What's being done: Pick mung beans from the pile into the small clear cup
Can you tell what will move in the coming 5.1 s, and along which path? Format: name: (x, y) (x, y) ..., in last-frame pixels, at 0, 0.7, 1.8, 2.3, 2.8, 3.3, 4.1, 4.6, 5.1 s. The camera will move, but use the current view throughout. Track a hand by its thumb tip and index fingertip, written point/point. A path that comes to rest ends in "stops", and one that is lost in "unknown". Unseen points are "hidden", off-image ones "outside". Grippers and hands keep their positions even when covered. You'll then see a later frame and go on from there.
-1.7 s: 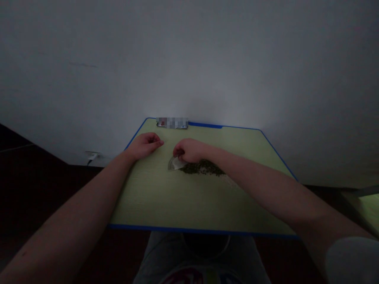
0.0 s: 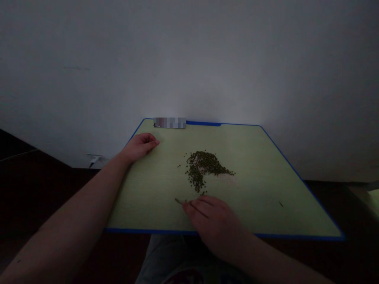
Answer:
clear plastic protractor: (186, 204) (222, 177) (215, 188) (211, 190) (205, 190) (211, 192) (215, 196) (216, 193) (203, 201)
right hand: (193, 216)/(180, 207) (224, 179)/(215, 175) (224, 185)/(216, 181) (222, 188)/(214, 186) (214, 187)/(205, 183) (222, 192)/(214, 187) (229, 213)/(215, 205) (228, 206)/(217, 199) (214, 218)/(203, 210)

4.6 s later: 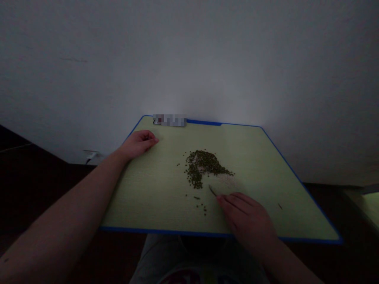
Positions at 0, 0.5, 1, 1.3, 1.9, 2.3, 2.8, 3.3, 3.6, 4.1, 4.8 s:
clear plastic protractor: (216, 193) (201, 201) (215, 199) (200, 204) (224, 184) (216, 181) (212, 185) (211, 192) (207, 188) (190, 200) (207, 216)
right hand: (227, 207)/(215, 199) (213, 219)/(202, 211) (224, 216)/(215, 209) (210, 224)/(199, 215) (226, 199)/(217, 192) (223, 190)/(213, 185) (222, 192)/(212, 189) (224, 197)/(213, 197) (212, 187)/(202, 185) (198, 190)/(185, 193) (217, 211)/(206, 210)

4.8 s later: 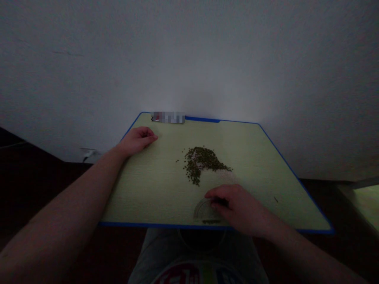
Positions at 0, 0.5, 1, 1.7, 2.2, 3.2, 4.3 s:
clear plastic protractor: (206, 210) (209, 215) (219, 218) (210, 183) (209, 178) (191, 175) (203, 213)
right hand: (215, 205)/(204, 204) (219, 212)/(208, 211) (230, 215)/(219, 211) (220, 183)/(211, 178) (217, 180)/(208, 176) (200, 173)/(192, 169) (214, 209)/(202, 205)

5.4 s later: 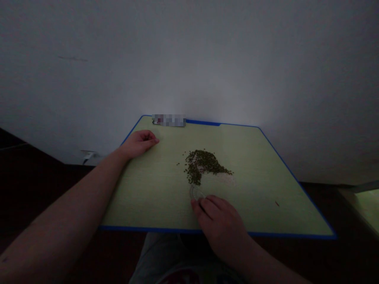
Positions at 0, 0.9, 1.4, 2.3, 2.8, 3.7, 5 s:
clear plastic protractor: (197, 194) (209, 194) (213, 189) (209, 183) (209, 181) (208, 181) (198, 206)
right hand: (200, 211)/(192, 203) (219, 212)/(206, 203) (221, 200)/(211, 195) (219, 186)/(210, 184) (220, 185)/(210, 183) (217, 184)/(207, 182) (204, 196)/(191, 195)

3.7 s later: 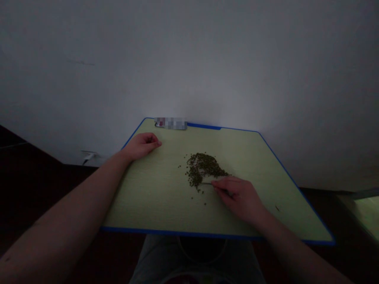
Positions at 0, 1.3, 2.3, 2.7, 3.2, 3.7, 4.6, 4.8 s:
clear plastic protractor: (210, 184) (199, 209) (211, 223) (214, 224) (202, 213) (206, 221) (211, 224) (214, 207)
right hand: (218, 187)/(209, 185) (205, 199)/(193, 198) (222, 217)/(209, 212) (225, 222)/(214, 214) (213, 208)/(202, 203) (217, 216)/(205, 212) (223, 218)/(214, 216) (225, 214)/(215, 211)

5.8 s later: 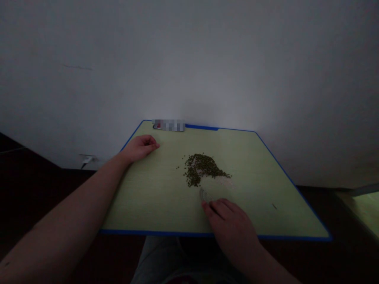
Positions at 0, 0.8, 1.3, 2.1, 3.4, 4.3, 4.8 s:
clear plastic protractor: (205, 196) (204, 194) (203, 195) (203, 190) (218, 185) (218, 184) (207, 189)
right hand: (215, 215)/(202, 205) (215, 206)/(204, 200) (213, 209)/(203, 202) (209, 206)/(199, 198) (219, 202)/(208, 192) (218, 199)/(208, 190) (211, 206)/(202, 196)

